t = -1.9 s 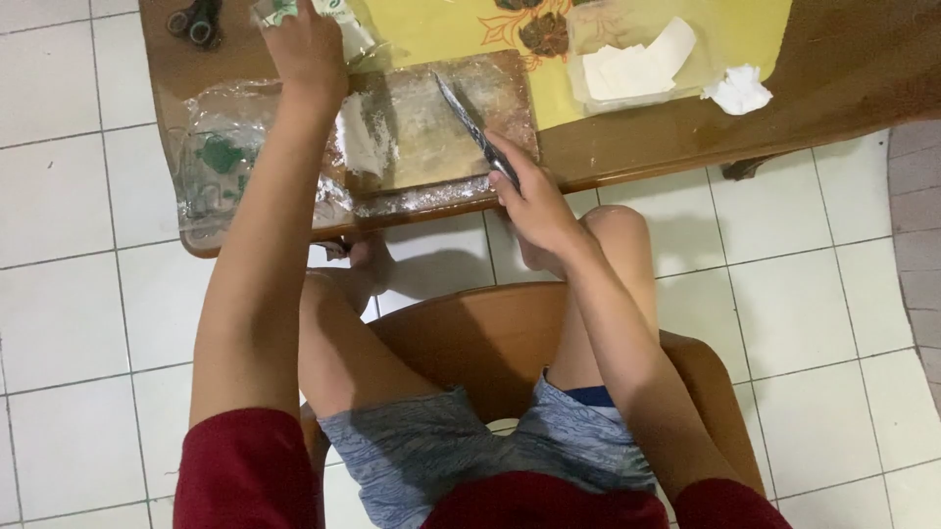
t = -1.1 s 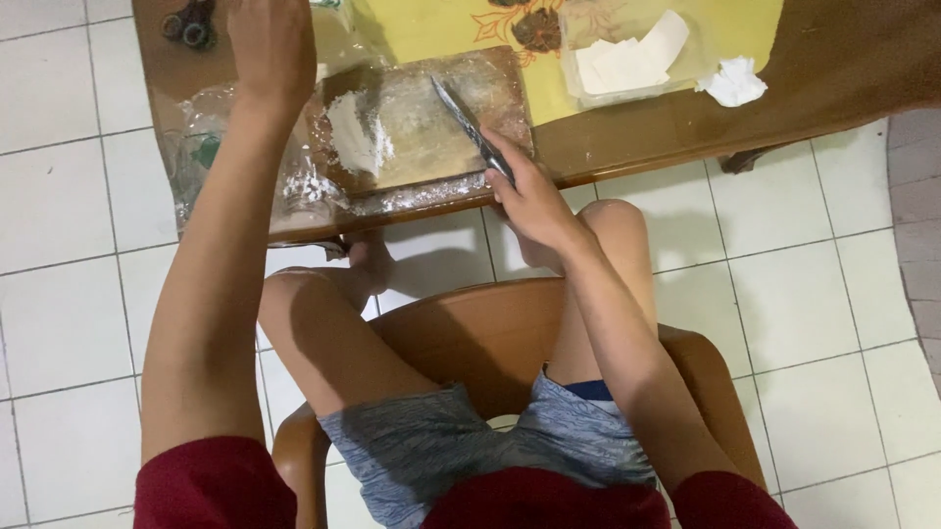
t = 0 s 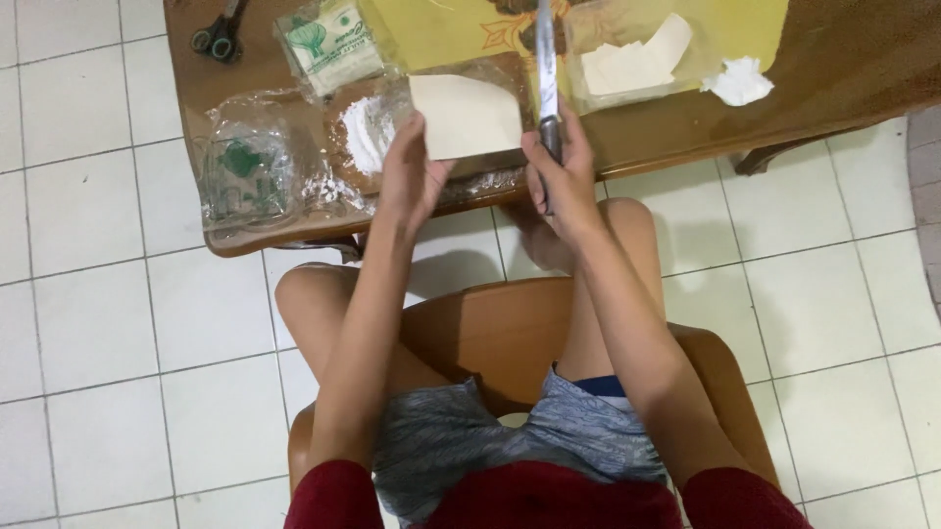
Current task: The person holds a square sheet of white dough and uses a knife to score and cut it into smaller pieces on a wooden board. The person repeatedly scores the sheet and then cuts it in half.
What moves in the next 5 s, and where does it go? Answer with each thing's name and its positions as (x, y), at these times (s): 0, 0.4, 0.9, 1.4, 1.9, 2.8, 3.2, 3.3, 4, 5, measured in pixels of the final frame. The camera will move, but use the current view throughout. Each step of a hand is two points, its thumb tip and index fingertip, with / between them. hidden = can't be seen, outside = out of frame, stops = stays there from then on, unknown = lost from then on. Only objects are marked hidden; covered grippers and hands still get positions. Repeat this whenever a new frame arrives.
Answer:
black-handled kitchen knife: (548, 97) (553, 93) (532, 101) (456, 161) (460, 149) (454, 151) (450, 155) (437, 170) (464, 135) (490, 120)
square white dough sheet: (465, 116) (478, 137) (470, 150) (434, 131) (430, 126) stops
left hand: (428, 115)/(444, 94) (458, 146)/(470, 127) (462, 151)/(486, 136) (377, 117)/(425, 104) (376, 126)/(411, 105) stops
right hand: (526, 137)/(548, 93) (513, 144)/(554, 90) (508, 155)/(540, 95) (490, 197)/(468, 159) (499, 188)/(470, 161) (492, 191)/(461, 161) (490, 190)/(458, 161) (483, 201)/(448, 180) (500, 178)/(473, 146) (513, 168)/(494, 126)

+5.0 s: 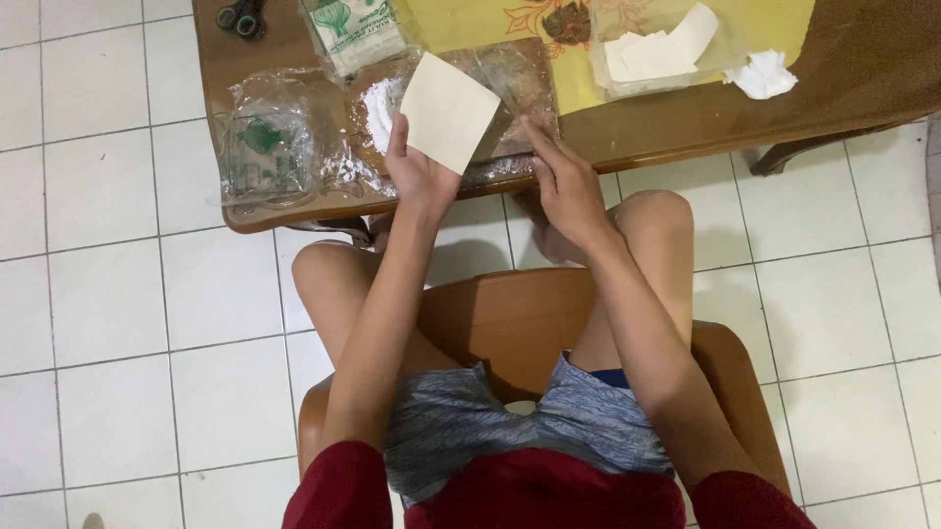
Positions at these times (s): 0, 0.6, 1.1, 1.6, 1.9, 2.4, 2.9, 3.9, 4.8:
black-handled kitchen knife: (516, 110) (522, 111) (559, 97) (573, 97) (539, 113) (503, 126) (509, 118) (524, 107) (521, 110)
square white dough sheet: (448, 112) (473, 123) (482, 134) (496, 127) (486, 125) (485, 126) (483, 124) (457, 111) (476, 115)
left hand: (396, 113)/(429, 93) (423, 109)/(469, 90) (473, 137)/(483, 127) (474, 127)/(477, 119) (462, 120)/(463, 109) (457, 118)/(461, 97) (456, 120)/(462, 101) (423, 103)/(423, 88) (449, 113)/(461, 95)
right hand: (536, 160)/(520, 116) (499, 159)/(536, 98) (520, 151)/(570, 93) (533, 146)/(577, 107) (540, 150)/(537, 110) (519, 159)/(501, 121) (523, 155)/(505, 117) (540, 146)/(533, 103) (512, 152)/(532, 100)

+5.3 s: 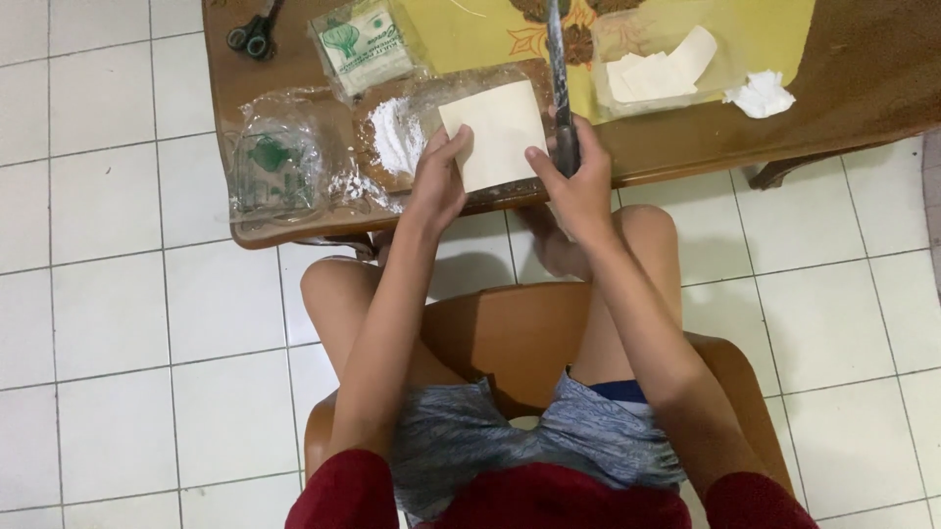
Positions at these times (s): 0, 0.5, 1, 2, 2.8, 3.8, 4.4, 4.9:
black-handled kitchen knife: (562, 97) (534, 72) (549, 91) (560, 77) (577, 70) (475, 145) (484, 140) (493, 128)
square white dough sheet: (494, 135) (484, 118) (485, 132) (481, 118) (518, 164) (444, 105) stops
left hand: (466, 124)/(470, 112) (449, 110)/(465, 108) (393, 114)/(421, 80) (467, 125)/(460, 100) (504, 153)/(525, 144) (412, 117)/(444, 92) stops
right hand: (531, 149)/(550, 115) (520, 123)/(534, 122) (538, 130)/(529, 131) (532, 122)/(532, 114) (534, 117)/(548, 92) (497, 160)/(503, 160) (507, 155)/(507, 158) (517, 146)/(516, 141)

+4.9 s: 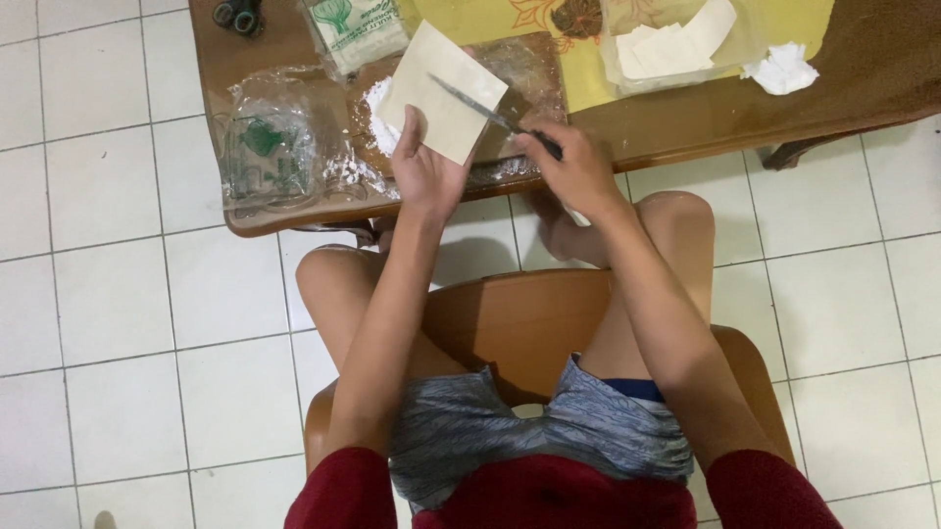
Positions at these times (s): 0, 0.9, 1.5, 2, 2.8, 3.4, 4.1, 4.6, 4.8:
black-handled kitchen knife: (496, 116) (499, 110) (505, 107) (497, 116) (511, 100) (509, 100) (491, 117) (504, 105) (493, 114)
left hand: (405, 102)/(437, 81) (407, 102)/(438, 85) (409, 98)/(443, 80) (411, 99)/(444, 81) (402, 99)/(436, 80) (408, 97)/(439, 75) (419, 98)/(446, 83) (414, 92)/(442, 77) (417, 80)/(450, 67)
right hand: (520, 136)/(519, 130) (518, 135)/(517, 137) (525, 127)/(526, 126) (517, 136)/(517, 132) (532, 121)/(533, 120) (534, 122)/(531, 119) (512, 137)/(512, 137) (529, 125)/(529, 118) (516, 136)/(519, 129)

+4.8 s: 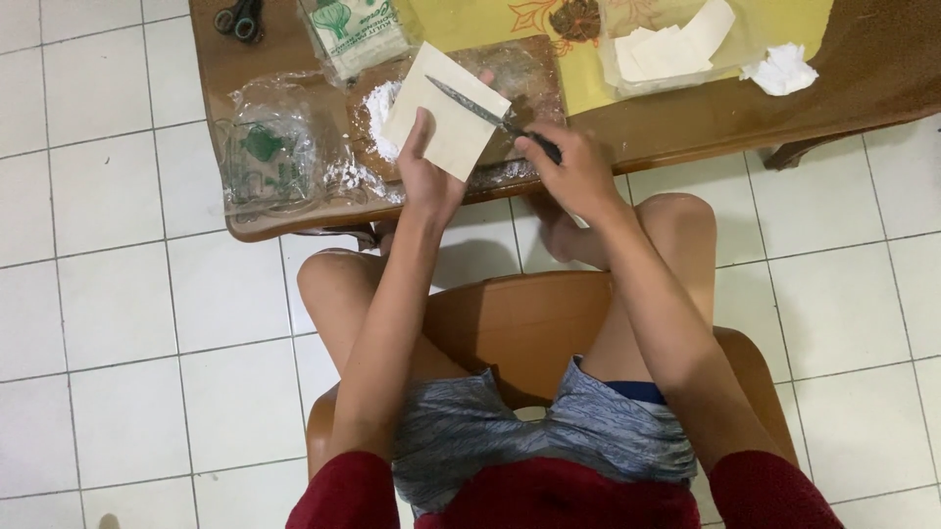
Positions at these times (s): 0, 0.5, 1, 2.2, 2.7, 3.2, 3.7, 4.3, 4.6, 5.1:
black-handled kitchen knife: (494, 119) (504, 108) (516, 109) (499, 126) (491, 132) (508, 118) (498, 125) (510, 113) (500, 113) (484, 110)
left hand: (418, 86)/(451, 72) (420, 92)/(448, 77) (420, 96)/(444, 83) (425, 91)/(452, 61) (418, 81)/(456, 64) (409, 106)/(431, 86) (411, 99)/(443, 64) (402, 75)/(445, 66) (402, 74)/(443, 64) (416, 62)/(448, 60)
right hand: (517, 141)/(520, 133) (525, 130)/(526, 126) (534, 128)/(535, 123) (518, 148)/(521, 142) (513, 148)/(515, 144) (527, 137)/(528, 127) (520, 148)/(519, 148) (531, 136)/(535, 132) (523, 129)/(526, 126) (511, 123)/(507, 127)

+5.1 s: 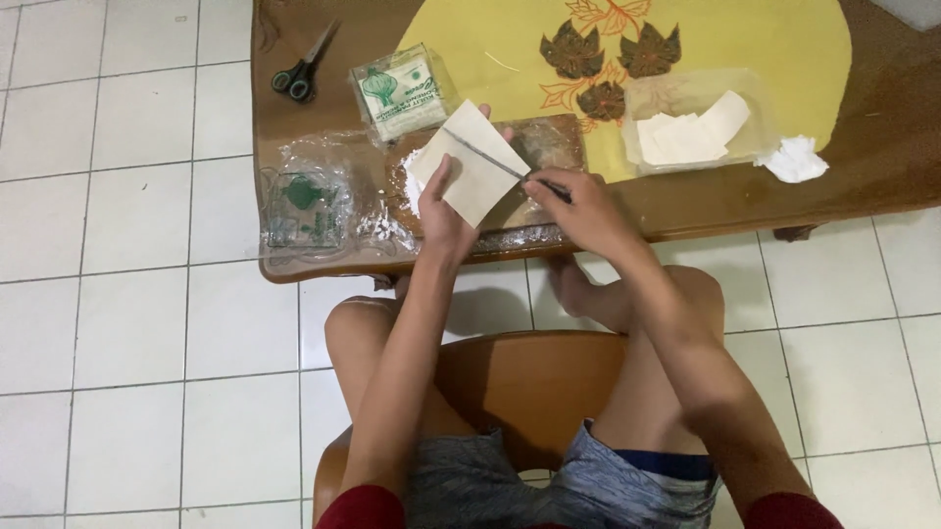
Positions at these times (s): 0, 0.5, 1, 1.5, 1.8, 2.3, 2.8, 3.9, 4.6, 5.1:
black-handled kitchen knife: (509, 169) (514, 164) (526, 151) (531, 162) (515, 172) (543, 167) (531, 171) (531, 175) (525, 175) (535, 184)
left hand: (452, 126)/(478, 124) (449, 142)/(473, 139) (447, 151)/(469, 143) (444, 152)/(470, 143) (446, 153)/(473, 145) (440, 156)/(465, 150) (448, 161)/(469, 157) (434, 147)/(473, 144) (428, 147)/(467, 132) (415, 128)/(453, 114)
right hand: (533, 183)/(528, 185) (526, 183)/(524, 183) (542, 180)/(540, 178) (534, 181)/(535, 181) (529, 190)/(531, 192) (548, 187)/(546, 185) (537, 189)/(537, 187) (535, 192)/(535, 196) (540, 199)/(536, 204) (540, 205)/(539, 211)

